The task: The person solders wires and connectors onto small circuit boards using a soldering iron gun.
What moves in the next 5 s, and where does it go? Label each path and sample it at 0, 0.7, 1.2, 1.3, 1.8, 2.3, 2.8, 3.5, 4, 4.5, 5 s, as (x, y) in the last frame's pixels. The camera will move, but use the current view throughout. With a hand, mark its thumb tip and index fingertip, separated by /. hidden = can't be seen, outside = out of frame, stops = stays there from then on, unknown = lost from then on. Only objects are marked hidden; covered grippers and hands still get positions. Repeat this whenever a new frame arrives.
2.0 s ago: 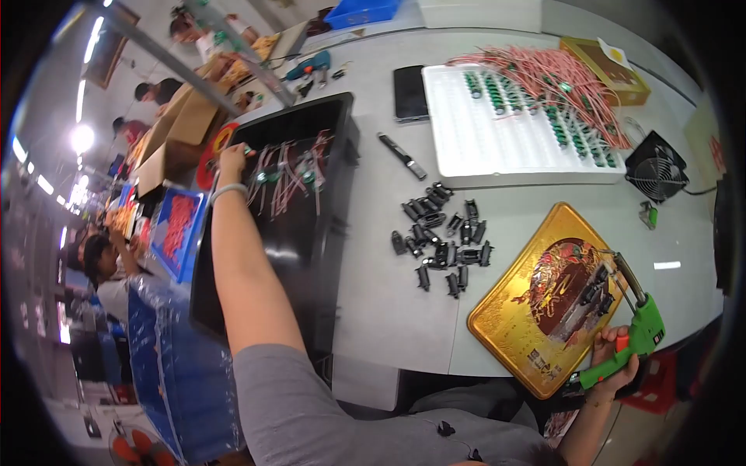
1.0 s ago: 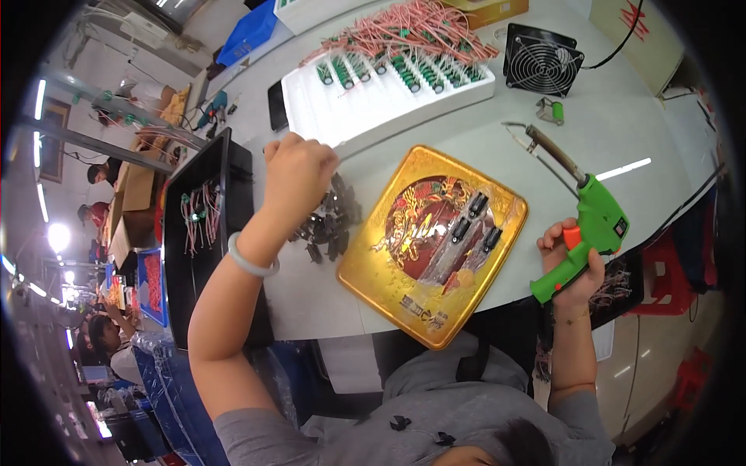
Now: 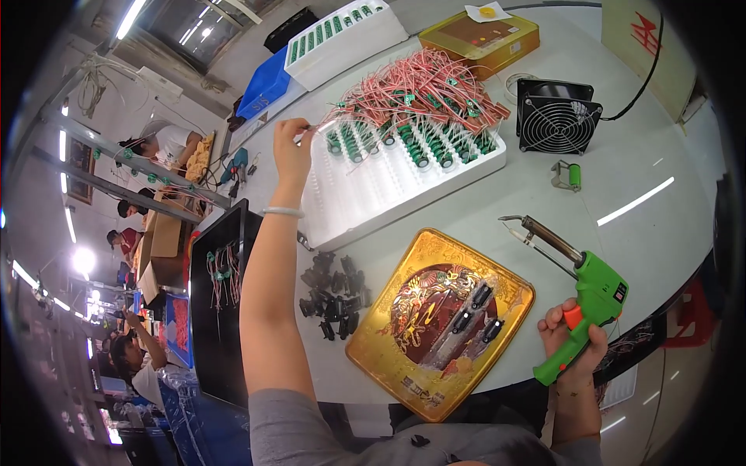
wired circuit board with green disc: (321, 130) (155, 197) (239, 155) (205, 130) (290, 162) (157, 164) (170, 115) (224, 274) (327, 318) (364, 314) (377, 307)
small circuit board with red wires: hidden (295, 144) (308, 171) stops
left hand: (308, 130)/(302, 125) (136, 185)/(129, 183) (243, 146)/(236, 147) (185, 130)/(179, 138) (270, 160)/(274, 153) (137, 144)/(130, 157) (165, 131)/(160, 140) (203, 282)/(199, 263) (309, 308)/(314, 304) (339, 251)/(330, 242) (350, 235)/(346, 220)

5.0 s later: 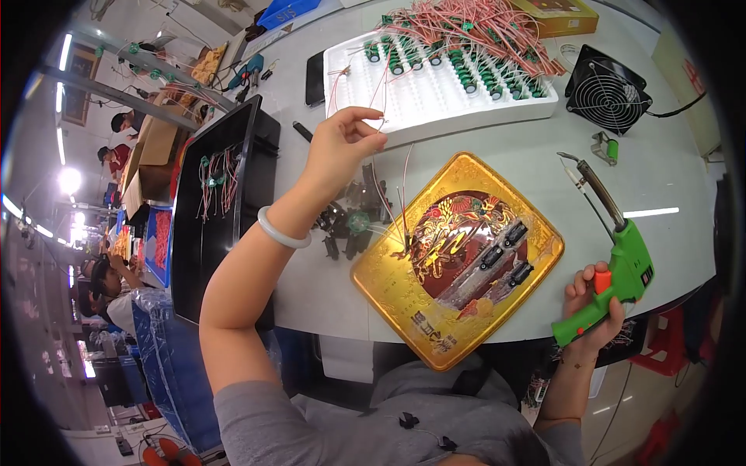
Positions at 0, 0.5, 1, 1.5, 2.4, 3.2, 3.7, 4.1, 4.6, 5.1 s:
green soldering gun: (628, 261) (642, 86) (452, 35) (448, 38) (446, 40) (441, 40) (439, 48) (438, 51) (426, 52) (417, 53)
wired circuit board with green disc: (396, 227) (402, 232) (410, 239) (420, 242) (417, 240) (421, 237) (424, 239) (421, 238) stops
left hand: (383, 141)/(381, 125) (406, 123)/(415, 119) (417, 107)/(428, 105) (425, 104)/(430, 107) (409, 103)/(410, 108) (410, 98)/(410, 105) (416, 101)/(419, 102) (411, 104)/(412, 105) (405, 107)/(407, 107) (400, 104)/(394, 88)
right hand: (620, 301)/(601, 264) (561, 151)/(569, 68) (432, 95)/(433, 77) (430, 102)/(431, 81) (425, 100)/(432, 83) (421, 97)/(426, 83) (417, 100)/(424, 85) (418, 102)/(427, 86) (414, 97)/(420, 76) (405, 94)/(411, 73)

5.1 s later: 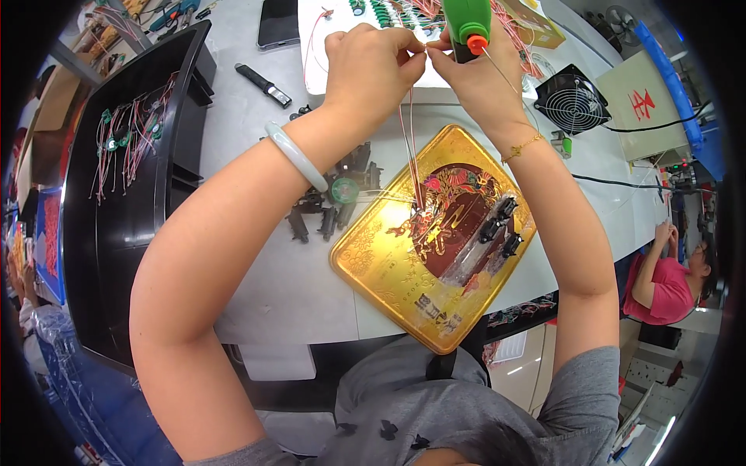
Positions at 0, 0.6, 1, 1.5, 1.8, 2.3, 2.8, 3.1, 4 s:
green soldering gun: (467, 17) (499, 11) (508, 34) (512, 43) (522, 38) (529, 37) (527, 36) (533, 36) (541, 36)
wired circuit board with green disc: (415, 204) (418, 182) (414, 189) (423, 181) (424, 179) (429, 182) (430, 179) (429, 180) (421, 180)
left hand: (416, 59)/(415, 41) (448, 46)/(445, 36) (459, 59)/(451, 56) (461, 66)/(455, 67) (468, 61)/(463, 65) (465, 63)/(457, 64) (457, 59)/(453, 54) (465, 65)/(461, 60) (453, 58)/(433, 40)
right hand: (432, 50)/(449, 33) (458, 41)/(477, 24) (470, 63)/(490, 30) (472, 71)/(490, 35) (475, 65)/(484, 49) (480, 62)/(489, 48) (478, 66)/(487, 38) (485, 65)/(495, 51) (491, 65)/(496, 50)

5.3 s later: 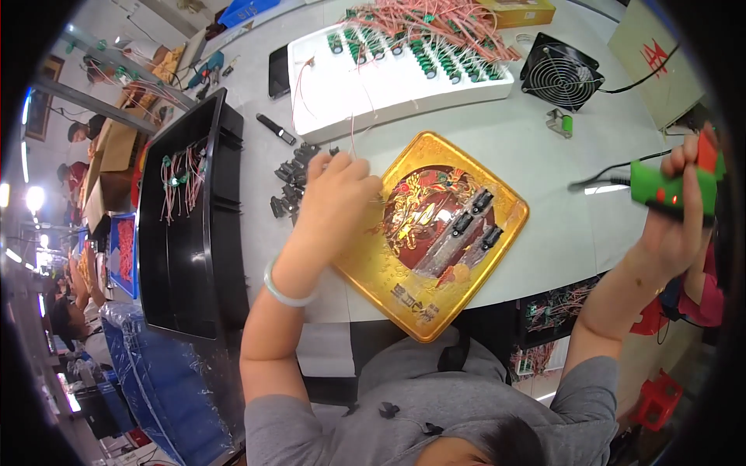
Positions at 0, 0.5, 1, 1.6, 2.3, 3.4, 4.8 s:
green soldering gun: (690, 186) (684, 308) (602, 329) (557, 309) (557, 308) (587, 306) (608, 323)
wired circuit board with green disc: (375, 196) (252, 161) (454, 345) (483, 331) (482, 326) (485, 319) (462, 364)
left hand: (363, 195)/(374, 190) (220, 176)/(210, 163) (441, 350)/(436, 338) (476, 349)/(467, 338) (495, 340)/(484, 314) (484, 330)/(484, 316) (477, 373)/(471, 370)
right hand: (687, 172)/(691, 130) (644, 317)/(669, 279) (534, 368)/(559, 304) (484, 344)/(511, 296) (483, 362)/(512, 299) (514, 335)/(544, 284) (529, 352)/(569, 301)

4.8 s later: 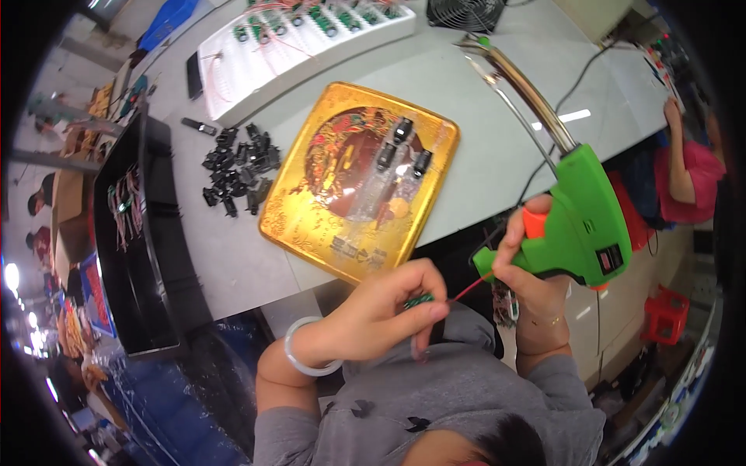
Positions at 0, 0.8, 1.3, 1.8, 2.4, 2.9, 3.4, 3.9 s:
green soldering gun: (583, 216) (465, 255) (541, 202) (570, 205) (551, 199) (547, 215) (558, 226) (559, 224)
gold tin lid: (360, 183) (360, 183) (391, 172) (398, 163) (403, 167) (395, 193) (397, 186) (397, 186)
wired circuit board with green disc: (420, 302) (268, 197) (302, 195) (352, 171) (352, 160) (379, 182) (343, 200) (349, 193)
left hand: (440, 309)/(433, 306) (284, 173)/(282, 181) (320, 192)/(317, 199) (378, 150)/(371, 154) (386, 143)/(380, 145) (404, 163)/(398, 161) (425, 165)/(419, 167) (431, 160)/(429, 152)
right hand: (498, 273)/(527, 202) (442, 313)/(410, 269) (510, 264)/(495, 213) (543, 252)/(535, 211) (520, 251)/(512, 205) (520, 260)/(510, 218) (535, 264)/(522, 234) (539, 262)/(524, 235)

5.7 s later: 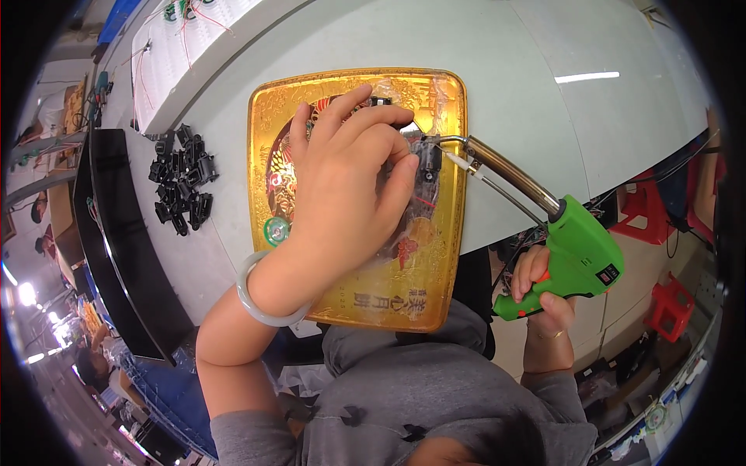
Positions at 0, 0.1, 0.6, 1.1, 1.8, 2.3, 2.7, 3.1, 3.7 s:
green soldering gun: (579, 247) (580, 247) (572, 258) (608, 272) (603, 255) (573, 269) (531, 312) (590, 282) (580, 276)
wired circuit board with green disc: hidden hidden (277, 230) (276, 230) (276, 231) (403, 210) (258, 216) (263, 220) (263, 219)
right hand: (547, 298)/(534, 273) (545, 298)/(533, 274) (533, 307)/(525, 284) (564, 320)/(554, 273) (570, 311)/(553, 260) (527, 331)/(527, 277) (466, 357)/(483, 315) (545, 333)/(544, 271) (541, 326)/(527, 289)

